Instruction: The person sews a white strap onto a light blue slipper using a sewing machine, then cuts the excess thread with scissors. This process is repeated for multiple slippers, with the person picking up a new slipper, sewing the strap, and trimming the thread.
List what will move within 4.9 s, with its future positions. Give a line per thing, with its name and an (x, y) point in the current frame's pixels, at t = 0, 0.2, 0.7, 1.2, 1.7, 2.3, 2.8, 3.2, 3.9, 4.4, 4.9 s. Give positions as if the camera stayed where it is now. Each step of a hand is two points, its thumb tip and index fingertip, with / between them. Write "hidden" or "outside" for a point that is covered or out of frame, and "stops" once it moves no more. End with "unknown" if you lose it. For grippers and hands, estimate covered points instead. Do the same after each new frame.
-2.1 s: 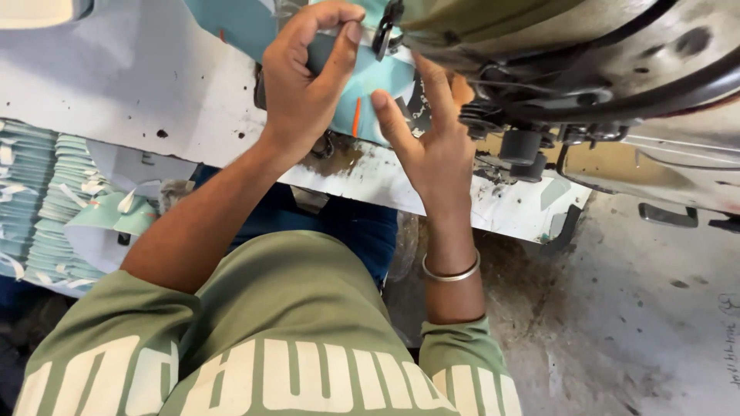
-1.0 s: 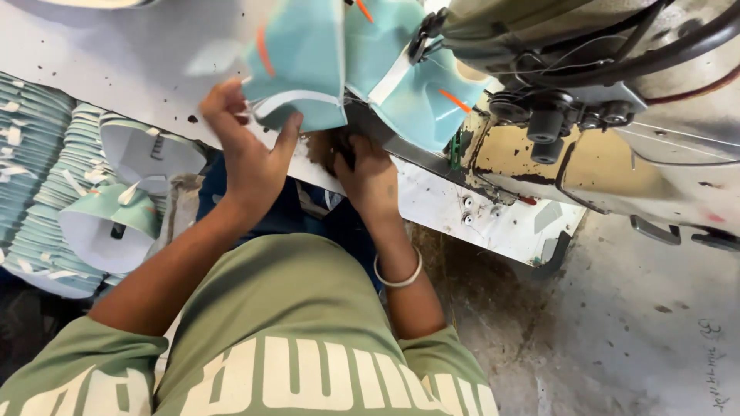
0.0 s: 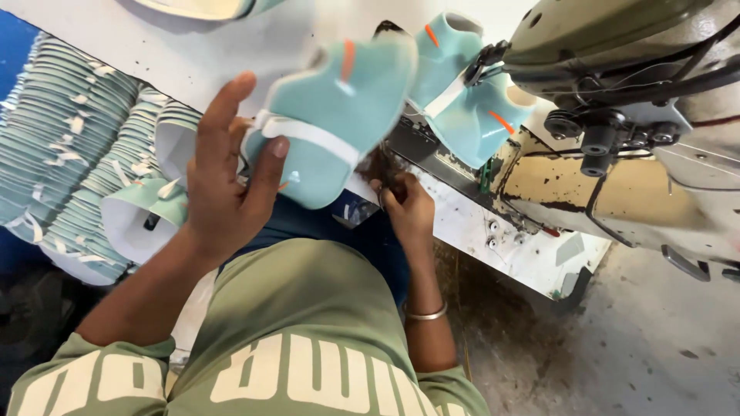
light blue slipper upper with white strap: (330, 121) (327, 155) (325, 256) (315, 301) (310, 300) (292, 313) hidden hidden hidden hidden hidden
light blue slipper upper with white strap: (465, 92) (465, 92) (465, 92) (465, 92) (465, 92) (465, 92) (465, 99) (457, 82) (481, 50) (473, 50) (473, 50)
light blue slipper upper with white strap: (191, 7) (191, 7) (191, 7) (191, 7) (191, 7) (191, 7) (191, 7) (191, 7) (191, 7) outside outside
dark metal scissors: (386, 191) (391, 180) (388, 151) (388, 151) (388, 151) (388, 151) (388, 151) (388, 151) (388, 151) (383, 104) (378, 104)
left hand: (277, 145)/(232, 79) (280, 154)/(250, 96) (316, 234)/(321, 190) (299, 276)/(323, 243) (307, 275)/(317, 232) (254, 298)/(248, 268) (436, 81)/(480, 63) (433, 83)/(459, 62) (448, 46)/(471, 23) unknown
right hand: (384, 189)/(394, 179) (381, 190)/(397, 176) (339, 276)/(336, 250) (335, 319)/(315, 301) (326, 322)/(308, 306) (373, 302)/(343, 291) (401, 229)/(412, 214) (480, 134)/(485, 99) (491, 112)/(501, 74) (370, 138)/(386, 121) (377, 143)/(390, 135)

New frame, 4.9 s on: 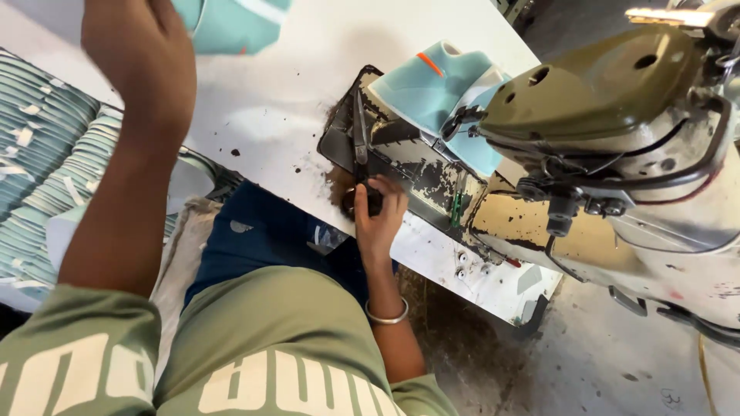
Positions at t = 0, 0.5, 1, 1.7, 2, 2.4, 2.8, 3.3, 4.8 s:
light blue slipper upper with white strap: (168, 16) (159, 9) (301, 148) (327, 171) (315, 173) (322, 183) (315, 180) (316, 183) (402, 172)
right hand: (358, 187)/(371, 181) (291, 201)/(299, 174) (341, 209)/(346, 195) (342, 269)/(343, 265) (333, 271)/(332, 266) (339, 250)/(334, 251) (334, 246)/(328, 246) (326, 268)/(320, 259) (462, 153)/(470, 137)

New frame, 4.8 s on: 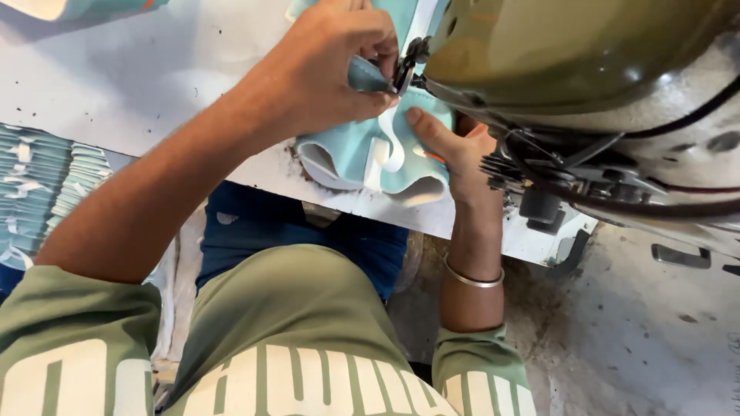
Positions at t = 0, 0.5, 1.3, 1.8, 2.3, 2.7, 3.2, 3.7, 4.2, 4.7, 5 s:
light blue slipper upper with white strap: (376, 139) (372, 137) (363, 129) (355, 129) (349, 133) (348, 132) (351, 134) (359, 110) (362, 101) (367, 114) (375, 122)
left hand: (387, 102)/(379, 70) (384, 108)/(384, 62) (337, 129)/(345, 69) (342, 153)/(366, 108) (343, 143)/(359, 107) (362, 149)/(358, 109) (365, 148)/(366, 105) (379, 121)/(377, 71) (385, 122)/(389, 60) (399, 52)/(373, 61) (369, 93)/(371, 78)
right hand: (414, 116)/(428, 88) (414, 103)/(427, 75) (429, 114)/(441, 106) (354, 220)/(365, 166) (324, 198)/(362, 168) (322, 203)/(364, 163) (396, 184)/(417, 152) (414, 146)/(431, 116) (447, 139)/(456, 120) unknown

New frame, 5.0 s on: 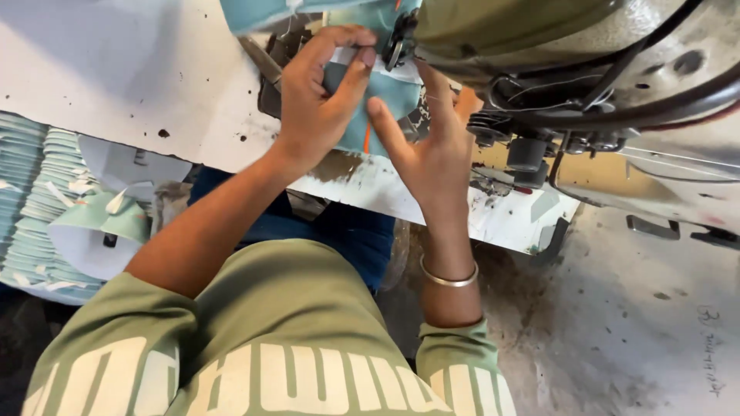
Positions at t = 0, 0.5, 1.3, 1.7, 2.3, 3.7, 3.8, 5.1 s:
light blue slipper upper with white strap: (283, 14) (283, 14) (283, 14) (259, 70) (264, 93) hidden hidden hidden
light blue slipper upper with white strap: (372, 87) (377, 84) (379, 76) (386, 79) (386, 79) (385, 81) (384, 78) (399, 30)
dark metal scissors: (264, 62) hidden hidden (302, 145) (353, 221) (323, 161) (323, 161) (289, 120)
left hand: (366, 59)/(367, 44) (367, 40)/(371, 28) (349, 69)/(363, 43) (284, 165)/(248, 149) (249, 126)/(213, 89) (342, 82)/(362, 59) (341, 88)/(360, 63) outside
right hand: (376, 107)/(421, 60) (381, 93)/(416, 58) (449, 124)/(472, 115) (301, 149)/(308, 129) (357, 257)/(347, 248) (401, 138)/(408, 100) (404, 139)/(408, 100) (309, 151)/(314, 126)

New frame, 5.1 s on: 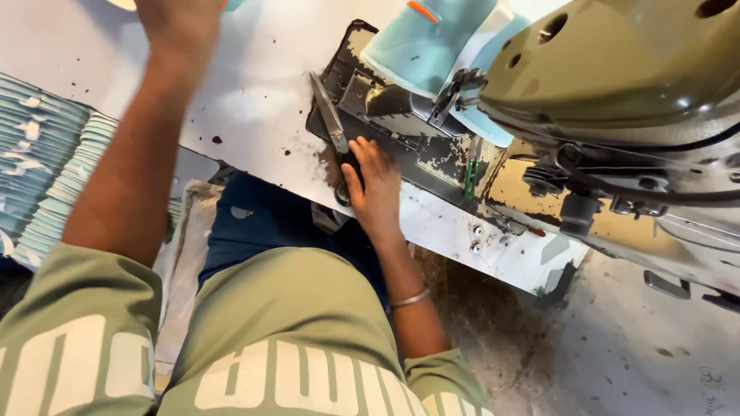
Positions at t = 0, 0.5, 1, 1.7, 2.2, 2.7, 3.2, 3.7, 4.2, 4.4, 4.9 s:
light blue slipper upper with white strap: (229, 5) (250, 110) (280, 150) (295, 174) (284, 193) (327, 317) (419, 242) (430, 135) (426, 126) (437, 106) (428, 123)
dark metal scissors: (338, 136) (330, 71) stops
left hand: (228, 9)/outside (262, 190)/(278, 162) (278, 199)/(281, 184) (314, 228)/(311, 216) (297, 223)/(294, 213) (340, 308)/(342, 292) (422, 213)/(433, 191) (438, 101)/(433, 75) (435, 103)/(448, 59) (444, 136)/(461, 125) (391, 119)/(413, 59)
right hand: (344, 166)/(353, 143) (286, 180)/(298, 169) (330, 237)/(318, 232) (321, 223)/(311, 227) (317, 266)/(314, 235) (349, 305)/(384, 301) (436, 212)/(447, 211) (453, 111)/(471, 80) (466, 97)/(475, 73) (462, 102)/(477, 74) (497, 121)/(512, 113)

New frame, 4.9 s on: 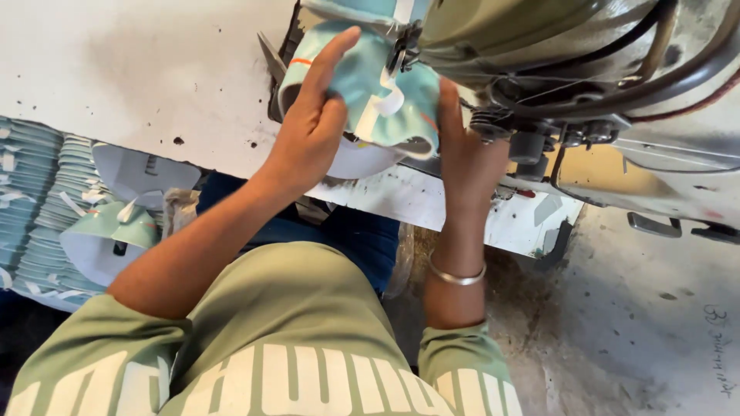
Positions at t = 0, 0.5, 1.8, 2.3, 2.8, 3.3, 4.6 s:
light blue slipper upper with white strap: (364, 98) (357, 94) (355, 100) (356, 99) (353, 95) (348, 90) (355, 93)
left hand: (335, 101)/(345, 36) (348, 142)/(365, 73) (348, 105)/(361, 75) (369, 115)/(366, 75) (363, 113)/(362, 73) (368, 106)/(369, 58) (378, 41)/(365, 54)
right hand: (446, 89)/(460, 79) (370, 166)/(373, 120) (322, 185)/(353, 143) (327, 179)/(358, 137) (367, 181)/(388, 174) (398, 134)/(415, 103) outside

